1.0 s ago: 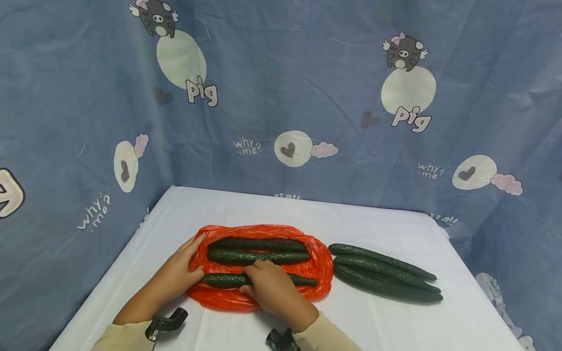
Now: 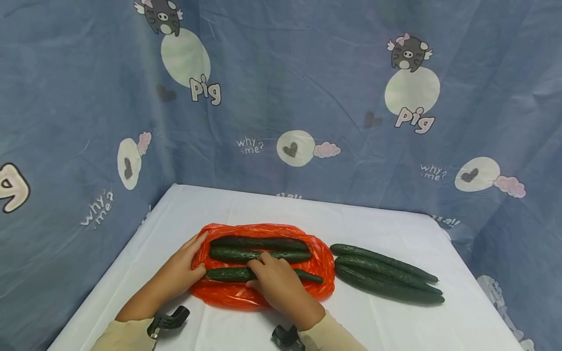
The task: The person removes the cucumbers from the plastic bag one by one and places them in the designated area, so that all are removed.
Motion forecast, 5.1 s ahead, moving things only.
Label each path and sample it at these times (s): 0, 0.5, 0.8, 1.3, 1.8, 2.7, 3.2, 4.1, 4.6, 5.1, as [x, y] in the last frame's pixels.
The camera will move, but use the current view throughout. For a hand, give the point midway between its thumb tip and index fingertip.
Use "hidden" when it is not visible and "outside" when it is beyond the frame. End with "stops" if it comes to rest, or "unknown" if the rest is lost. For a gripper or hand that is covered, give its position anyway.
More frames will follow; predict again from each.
green cucumber: [263, 275] [264, 268] [264, 267] [266, 264] [260, 266] [268, 261] [290, 267] [346, 277] [367, 282] [379, 288]
right hand: [239, 276] [244, 269] [245, 268] [247, 265] [242, 267] [252, 263] [274, 268] [325, 274] [343, 277] [353, 281]

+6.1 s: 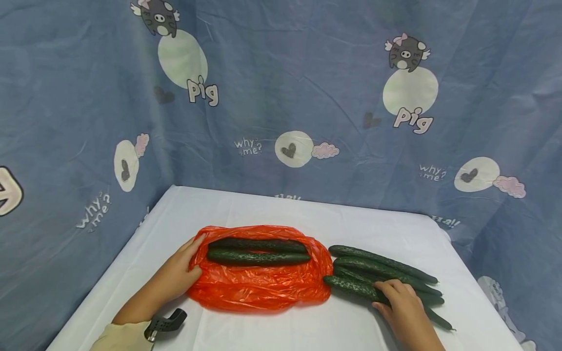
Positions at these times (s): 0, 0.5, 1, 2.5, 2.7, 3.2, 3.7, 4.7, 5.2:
green cucumber: [388, 297] [392, 302] [396, 305] [396, 313] stops
right hand: [364, 295] [366, 299] [370, 303] [363, 305] [362, 298] [345, 284] [322, 268] [270, 255] [251, 259]

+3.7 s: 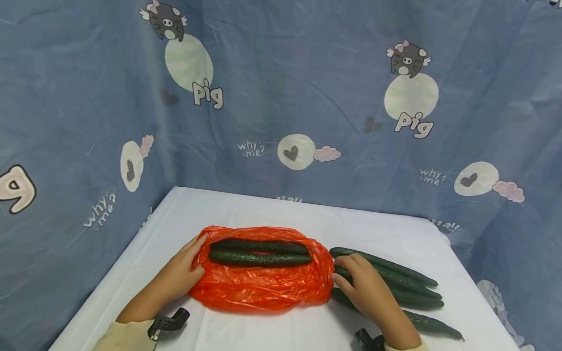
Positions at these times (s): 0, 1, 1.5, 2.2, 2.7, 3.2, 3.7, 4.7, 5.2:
green cucumber: [260, 259] [260, 259] [260, 259] [260, 259] [260, 261] [260, 261] [262, 256] [271, 245] [292, 244]
right hand: [323, 269] [272, 256] [253, 260] [250, 261] [251, 262] [251, 262] [252, 257] [263, 246] [280, 245]

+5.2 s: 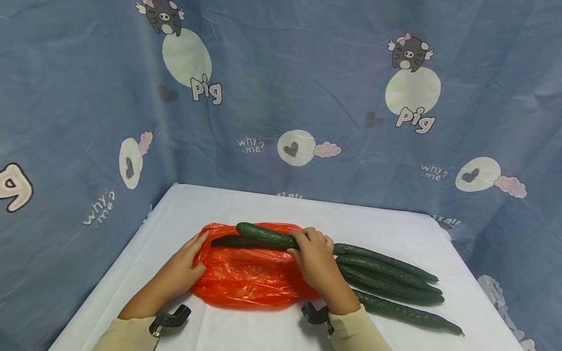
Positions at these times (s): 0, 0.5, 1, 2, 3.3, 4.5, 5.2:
green cucumber: [292, 241] [306, 251] [317, 265] [355, 301] [395, 321] stops
right hand: [280, 242] [293, 251] [305, 265] [341, 302] [382, 321] [363, 304] [320, 277]

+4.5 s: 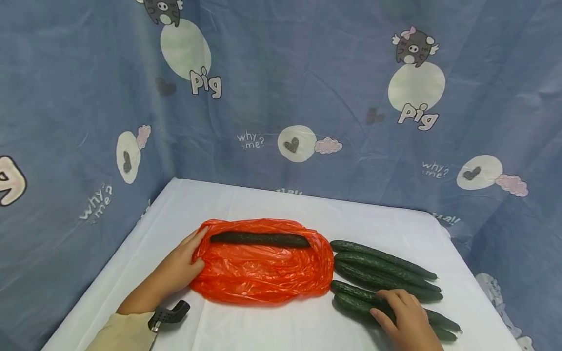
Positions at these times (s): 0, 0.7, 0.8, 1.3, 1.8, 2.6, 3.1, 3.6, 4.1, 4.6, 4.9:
right hand: [362, 302] [319, 275] [315, 271] [292, 255] [276, 248] [256, 239] [250, 236] stops

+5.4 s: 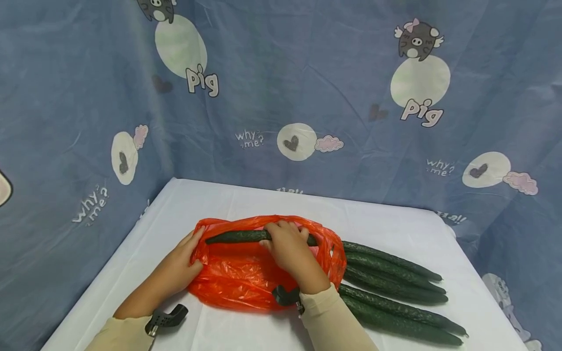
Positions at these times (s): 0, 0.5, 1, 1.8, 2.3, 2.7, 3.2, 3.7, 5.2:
dark green cucumber: [262, 236] [264, 236] [272, 231] [276, 228] [272, 232] [277, 233] [264, 228] [264, 220] [280, 201]
left hand: [195, 241] [191, 236] [189, 235] [186, 234] [191, 232] [189, 233] stops
right hand: [254, 236] [258, 238] [269, 238] [273, 236] [268, 240] [273, 241] [262, 236] [262, 223] [284, 203]

